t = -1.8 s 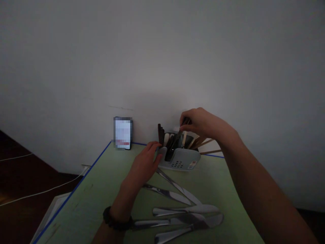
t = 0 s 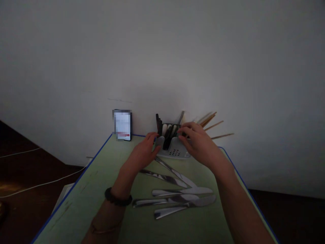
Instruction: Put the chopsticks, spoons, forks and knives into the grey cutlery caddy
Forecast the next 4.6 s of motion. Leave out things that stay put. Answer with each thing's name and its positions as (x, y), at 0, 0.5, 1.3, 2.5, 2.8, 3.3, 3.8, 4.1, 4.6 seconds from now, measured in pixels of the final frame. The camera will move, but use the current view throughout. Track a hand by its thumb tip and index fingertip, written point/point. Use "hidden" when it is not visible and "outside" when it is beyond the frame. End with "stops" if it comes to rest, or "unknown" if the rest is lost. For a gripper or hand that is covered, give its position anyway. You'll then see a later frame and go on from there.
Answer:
steel table knife: (165, 178) (168, 182) (177, 166) (206, 163) (199, 177) (184, 169) (191, 172) stops
left hand: (159, 146)/(159, 135) (141, 178)/(146, 169) (169, 165)/(162, 160) (172, 175)/(170, 180) (172, 178)/(173, 178) (170, 180)/(173, 176) (177, 180)/(179, 179) stops
right hand: (180, 136)/(177, 133) (183, 186)/(179, 178) (182, 172)/(178, 172) (212, 160)/(200, 164) (194, 168)/(196, 171) (180, 163)/(184, 169) (186, 165)/(194, 175) stops

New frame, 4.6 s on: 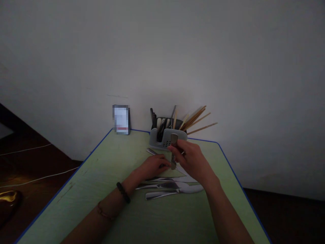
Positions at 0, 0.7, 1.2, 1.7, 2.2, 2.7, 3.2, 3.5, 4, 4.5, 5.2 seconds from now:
steel table knife: (174, 153) (174, 150) (187, 92) (157, 115) (151, 118) stops
steel table knife: (173, 179) (173, 179) (173, 179) (173, 179) (173, 179) (173, 179) (173, 179) (173, 179) (173, 179) (173, 179) (168, 170)
steel table knife: (160, 186) (160, 186) (160, 186) (160, 186) (160, 186) (160, 186) (160, 186) (160, 186) (160, 186) (162, 187) (161, 175)
left hand: (169, 167)/(171, 167) (171, 168)/(170, 168) (155, 133)/(154, 134) (153, 132)/(151, 129) (152, 132)/(151, 130) (152, 132)/(151, 129) (150, 133)/(149, 132) (150, 164)/(151, 157) (150, 167)/(155, 154) (149, 186)/(151, 179) (138, 178)/(141, 173)
right hand: (170, 147)/(176, 156) (172, 145)/(175, 152) (186, 77)/(188, 80) (153, 105)/(156, 108) (147, 110)/(151, 112) (152, 109)/(153, 106) (173, 130)/(170, 125) (172, 165)/(171, 163) (175, 168)/(172, 166) (178, 174)/(175, 164) (177, 179)/(175, 170)

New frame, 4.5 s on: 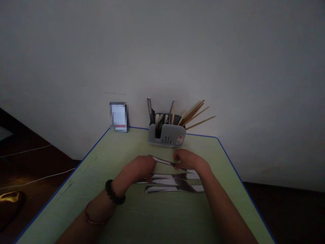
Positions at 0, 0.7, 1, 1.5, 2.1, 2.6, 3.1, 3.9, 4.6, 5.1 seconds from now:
steel table knife: (172, 164) (170, 163) (161, 158) (166, 147) (182, 138) (187, 138) (186, 137) (166, 96) (165, 113) (169, 116)
steel table knife: (173, 176) (168, 166) (173, 163) stops
steel table knife: (161, 182) (161, 171) (171, 168) stops
left hand: (148, 181)/(150, 174) (138, 174)/(140, 169) (149, 153)/(148, 154) (153, 142)/(150, 142) (158, 147)/(161, 149) (161, 160)/(159, 163) (158, 156)/(151, 161) (153, 136)/(156, 123) stops
right hand: (177, 168)/(174, 160) (177, 174)/(174, 166) (163, 167)/(165, 166) (173, 152)/(170, 155) (188, 133)/(189, 130) (193, 126)/(185, 135) (195, 124)/(194, 124) (169, 67)/(171, 70) (164, 102)/(163, 101) (171, 105)/(166, 105)

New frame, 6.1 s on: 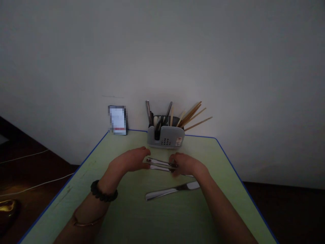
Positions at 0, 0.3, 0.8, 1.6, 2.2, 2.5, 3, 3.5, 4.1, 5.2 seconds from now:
steel table knife: (169, 163) (167, 165) (168, 163) (167, 163) (167, 163) (162, 153) (166, 147) (183, 137) (178, 140) (181, 137)
steel table knife: (175, 189) (175, 189) (168, 170) (178, 184) stops
left hand: (149, 166)/(150, 157) (145, 173)/(150, 164) (142, 166)/(144, 162) (140, 170)/(143, 164) (145, 164)/(146, 163) (153, 147)/(150, 146) (153, 146)/(149, 147) (155, 144)/(159, 144) (154, 152)/(150, 161) (153, 151)/(145, 156)
right hand: (176, 178)/(171, 165) (173, 191)/(164, 162) (166, 172)/(166, 158) (171, 171)/(167, 159) (168, 169)/(169, 164) (163, 158)/(163, 162) (171, 152)/(169, 153) (188, 134)/(186, 133) (189, 134)/(186, 132) (195, 127)/(189, 128)

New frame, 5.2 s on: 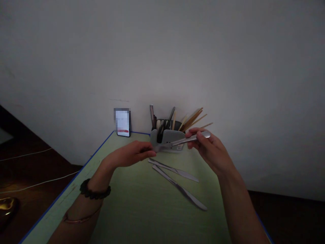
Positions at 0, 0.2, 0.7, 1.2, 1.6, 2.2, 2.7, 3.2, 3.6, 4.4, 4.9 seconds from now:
steel table knife: (183, 141) (180, 141) (181, 136) (181, 136) (190, 130) (162, 124) (162, 121) (164, 125) (166, 124) hidden hidden
steel table knife: (174, 170) (174, 170) (174, 170) (174, 170) (174, 170) (174, 170) (174, 170) (174, 170) (174, 170) (172, 168) (167, 157)
left hand: (157, 153)/(149, 158) (157, 150)/(150, 154) (152, 146)/(150, 153) (150, 143)/(150, 150) (150, 141)/(149, 141) (152, 143)/(154, 129) (151, 144)/(154, 129) (151, 144)/(154, 129) (152, 145)/(154, 130) (150, 163)/(151, 162) (155, 152)/(152, 152)
right hand: (197, 132)/(191, 132) (195, 133)/(191, 134) (202, 127)/(195, 130) (204, 127)/(199, 130) (214, 121)/(208, 124) (161, 112)/(162, 113) (159, 110)/(160, 112) (164, 121)/(164, 122) (169, 126)/(167, 119) (175, 173)/(173, 168) (167, 158)/(168, 163)

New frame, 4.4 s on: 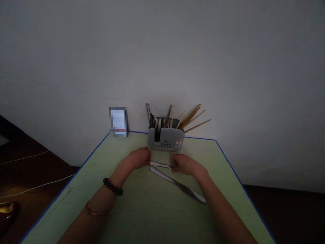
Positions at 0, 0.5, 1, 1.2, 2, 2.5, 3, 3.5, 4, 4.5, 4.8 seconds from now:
steel table knife: (171, 167) (164, 156) (174, 145) (178, 143) (175, 140) (175, 139) (170, 143) (176, 139) (174, 148) (170, 154) (176, 151)
left hand: (148, 163)/(149, 161) (153, 151)/(150, 151) (149, 152)/(147, 155) (151, 157)/(150, 153) (149, 149)/(143, 155) (147, 147)/(147, 146) (144, 147)/(141, 149) (149, 147)/(144, 155) (156, 157)/(142, 159) (156, 161)/(146, 174) (153, 157)/(151, 162)
right hand: (174, 172)/(172, 166) (165, 157)/(166, 162) (173, 146)/(175, 149) (177, 138)/(176, 141) (189, 136)/(187, 133) (195, 131)/(193, 129) (193, 138)/(191, 138) (202, 127)/(194, 134) (190, 136)/(186, 143) (184, 138)/(179, 146) (188, 133)/(182, 146)

